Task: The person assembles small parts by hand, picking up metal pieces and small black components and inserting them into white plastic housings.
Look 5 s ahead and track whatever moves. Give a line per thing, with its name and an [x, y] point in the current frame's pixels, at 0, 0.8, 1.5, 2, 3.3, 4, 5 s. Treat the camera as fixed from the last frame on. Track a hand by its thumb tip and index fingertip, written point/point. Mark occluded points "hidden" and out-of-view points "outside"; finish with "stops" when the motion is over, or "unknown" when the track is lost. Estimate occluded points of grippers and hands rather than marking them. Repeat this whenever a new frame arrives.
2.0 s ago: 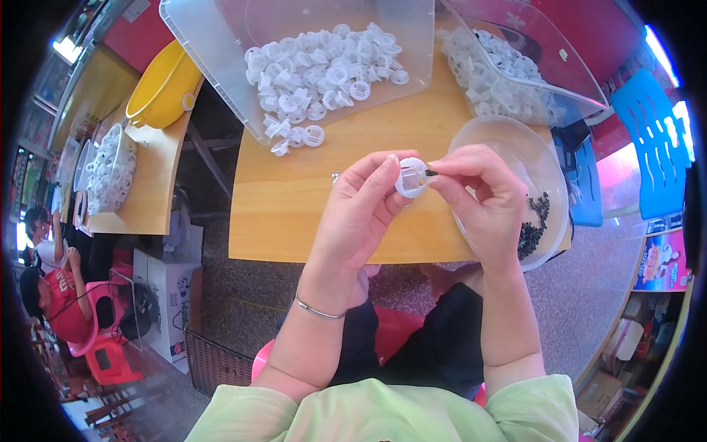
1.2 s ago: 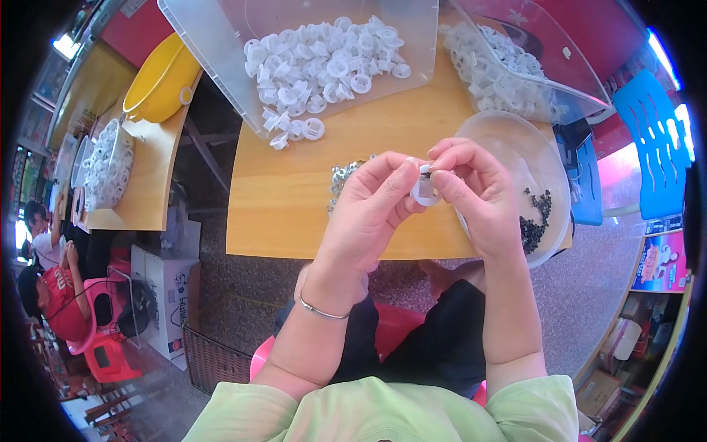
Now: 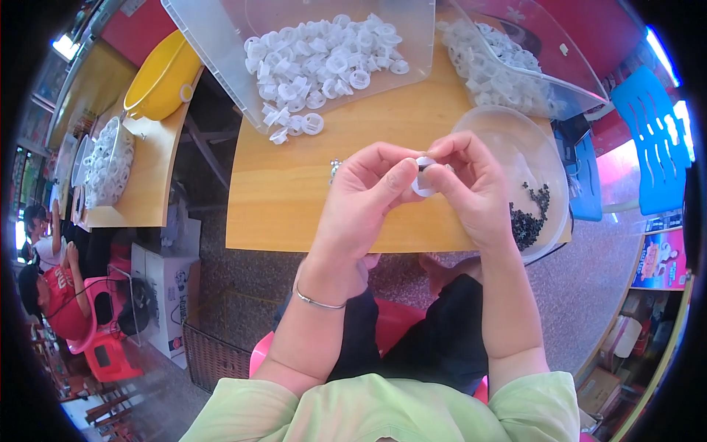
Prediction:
round white plastic housing: [424, 178] [423, 158] [429, 159] [428, 158] [434, 156] [429, 164] hidden
left hand: [410, 157]/[418, 161] [412, 167]/[416, 146] [421, 173]/[420, 165] [420, 172]/[420, 164] [423, 173]/[422, 161] [418, 164]/[419, 149] [359, 137]/[363, 130]
right hand: [434, 166]/[436, 155] [429, 164]/[433, 140] [436, 167]/[444, 152] [435, 165]/[444, 151] [437, 163]/[450, 152] [444, 155]/[445, 144] [559, 107]/[553, 84]

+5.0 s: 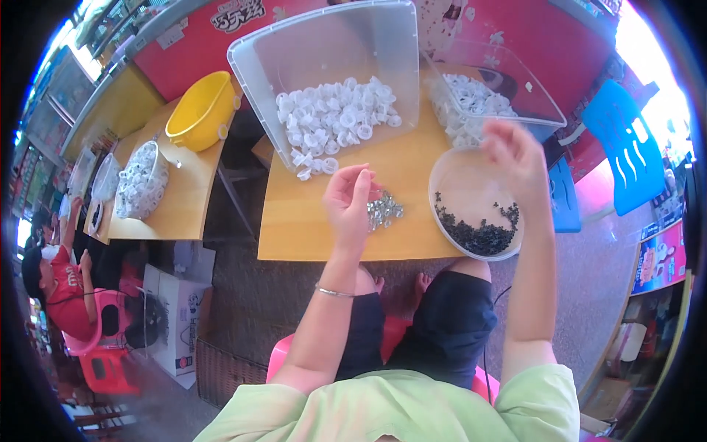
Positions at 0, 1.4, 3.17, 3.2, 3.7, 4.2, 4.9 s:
round white plastic housing: hidden hidden hidden hidden hidden [339, 179] [326, 197]
bunch of white plastic housings: [336, 116] [336, 116] [336, 121] [336, 122] [341, 128] stops
left hand: [367, 170]/[370, 165] [291, 208]/[277, 194] [295, 210]/[281, 196] [294, 211]/[280, 196] [293, 210]/[278, 196] [328, 197]/[332, 176] [325, 197]/[326, 190]
right hand: [500, 136]/[497, 121] [427, 321]/[425, 317] [352, 97]/[355, 82] [354, 100]/[357, 86] [384, 124]/[383, 110] [397, 253]/[392, 244] [392, 229]/[394, 223]

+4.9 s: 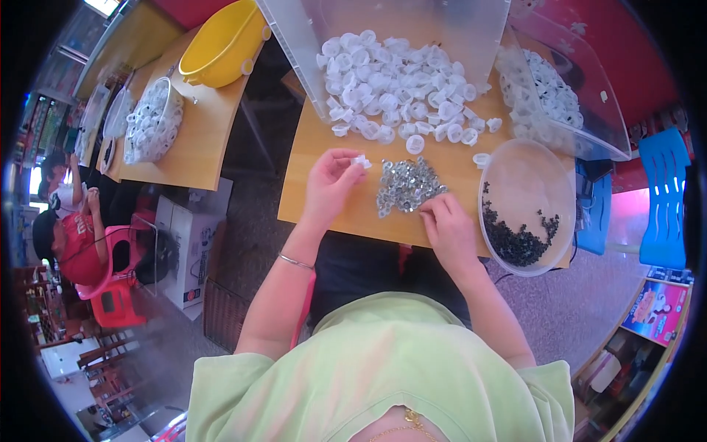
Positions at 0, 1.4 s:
round white plastic housing: [361, 162] [397, 211]
left hand: [361, 163]/[363, 155] [388, 217]/[390, 193]

